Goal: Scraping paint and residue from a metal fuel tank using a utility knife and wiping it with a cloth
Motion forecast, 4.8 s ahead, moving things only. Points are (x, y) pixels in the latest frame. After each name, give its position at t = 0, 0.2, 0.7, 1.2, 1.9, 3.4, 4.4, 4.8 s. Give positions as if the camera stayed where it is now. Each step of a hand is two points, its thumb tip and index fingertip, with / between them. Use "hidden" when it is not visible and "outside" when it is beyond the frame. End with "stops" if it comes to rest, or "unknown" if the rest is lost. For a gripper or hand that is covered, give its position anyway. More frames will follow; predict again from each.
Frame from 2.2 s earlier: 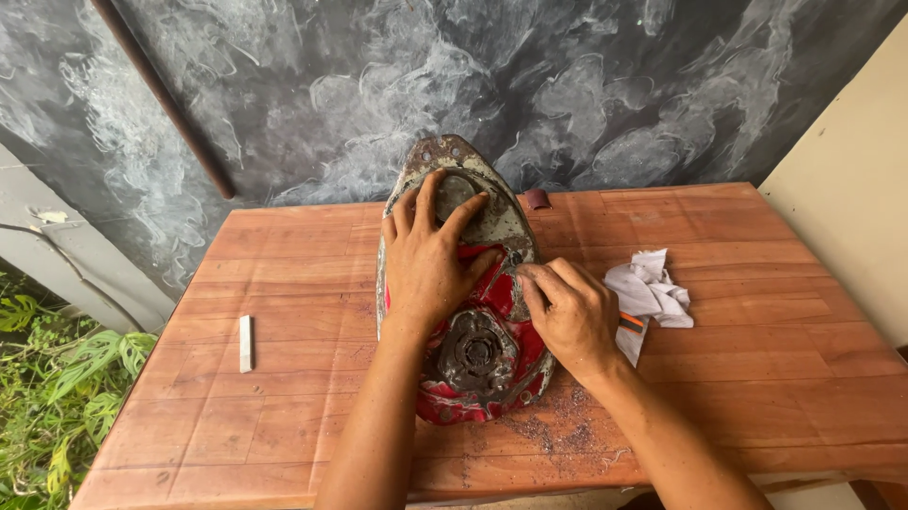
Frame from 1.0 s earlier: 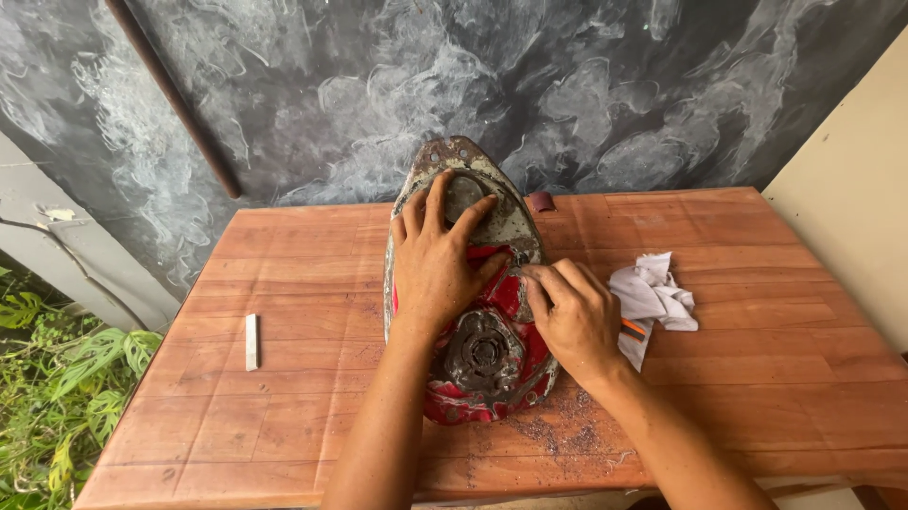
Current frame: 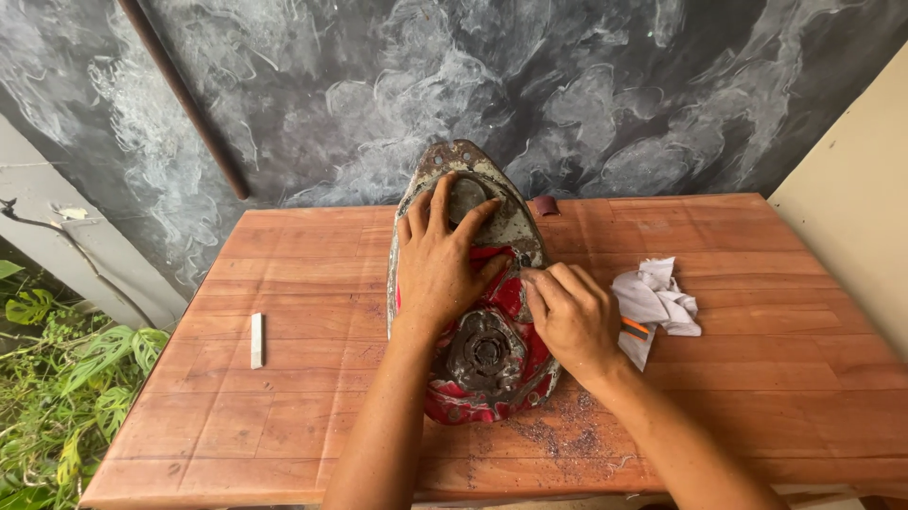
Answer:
orange and black utility knife: (626, 326) (626, 321) (622, 306) (637, 321) (637, 316) (680, 357) (668, 368) (674, 356)
left hand: (505, 264)/(494, 203) (504, 263)/(493, 204) (504, 262)/(493, 204) (519, 298)/(512, 244) (519, 334)/(516, 267) (546, 366)/(561, 295) (550, 356)/(533, 276) (540, 373)/(528, 292)
right hand: (529, 281)/(526, 280) (527, 281)/(525, 281) (522, 296)/(519, 300) (541, 281)/(536, 275) (545, 288)/(535, 276) (583, 323)/(574, 320) (574, 318)/(566, 305) (577, 312)/(569, 304)

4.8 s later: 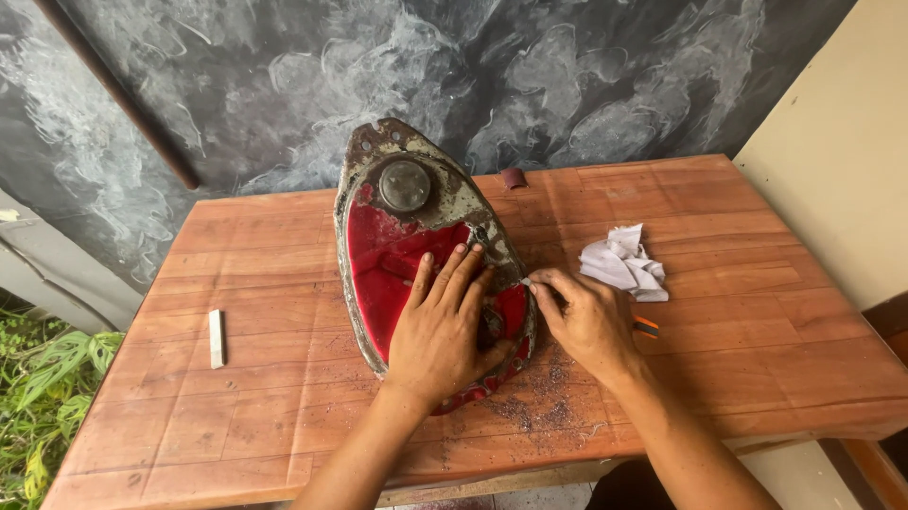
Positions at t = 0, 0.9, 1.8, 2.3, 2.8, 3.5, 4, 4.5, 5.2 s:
red and bare-metal fuel tank: (433, 264) (430, 262) (427, 257) (421, 256) (418, 255) stops
orange and black utility knife: (638, 324) (628, 333) (537, 290) (603, 305) (605, 296) (594, 275) (580, 269) (579, 262) (563, 254)
left hand: (507, 350)/(492, 269) (513, 341)/(481, 265) (462, 375)/(470, 287) (480, 363)/(463, 286) (490, 349)/(448, 268) (484, 353)/(448, 266) (481, 350)/(449, 268) (481, 353)/(440, 269) (476, 349)/(437, 268)
right hand: (542, 286)/(535, 279) (525, 287)/(518, 283) (543, 300)/(534, 283) (502, 340)/(497, 337) (502, 339)/(500, 337) (498, 337)/(497, 337) (485, 332)/(489, 338) (489, 335)/(496, 340) (480, 332)/(485, 334)

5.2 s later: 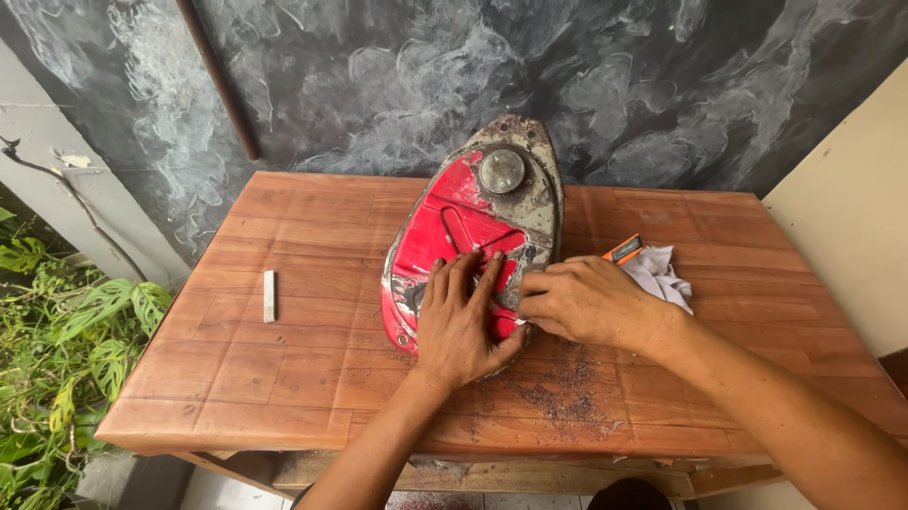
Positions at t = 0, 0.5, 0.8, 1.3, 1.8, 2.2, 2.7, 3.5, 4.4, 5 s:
orange and black utility knife: (617, 254) (599, 244) (589, 241) (613, 246) (609, 259) (609, 263) (608, 277) (644, 321) (649, 361) (650, 361)
right hand: (530, 316)/(534, 319) (517, 307)/(518, 315) (511, 312)/(511, 316) (531, 313)/(535, 316) (527, 319)/(532, 321) (525, 322)/(526, 318) (518, 321)/(517, 317) (537, 335)/(537, 330) (540, 336)/(531, 321) (554, 343)/(541, 319)

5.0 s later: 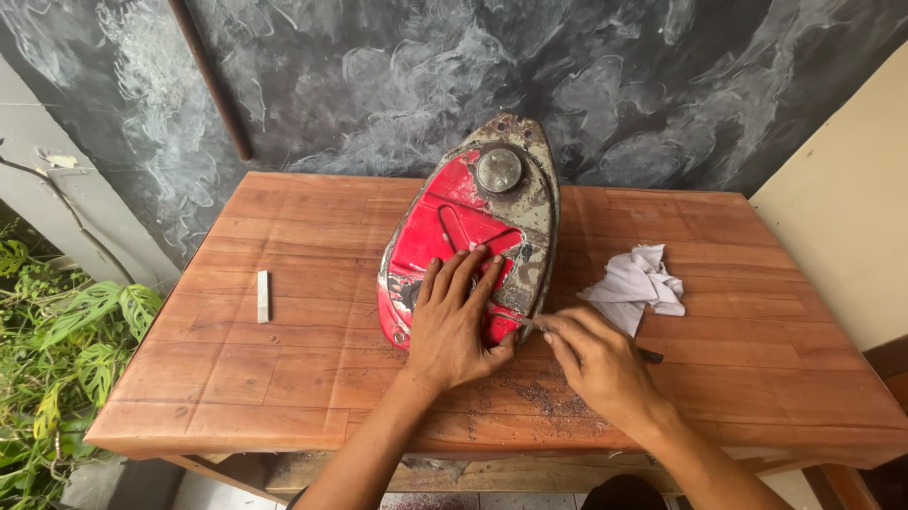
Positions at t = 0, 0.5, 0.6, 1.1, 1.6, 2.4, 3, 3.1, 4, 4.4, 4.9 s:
orange and black utility knife: (643, 354) (643, 329) (641, 321) (584, 239) (569, 256) (565, 288) (645, 293) (647, 295) (655, 300) stops
left hand: (515, 335)/(501, 260) (526, 334)/(521, 249) (531, 338)/(534, 252) (537, 321)/(541, 249) (538, 327)/(520, 310) (539, 336)/(540, 256) (532, 330)/(543, 250) stops
right hand: (549, 338)/(535, 315) (556, 319)/(547, 310) (561, 307)/(552, 298) (578, 254)/(577, 244) (568, 266)/(560, 254) (573, 291)/(565, 289) (555, 291)/(548, 284) stops

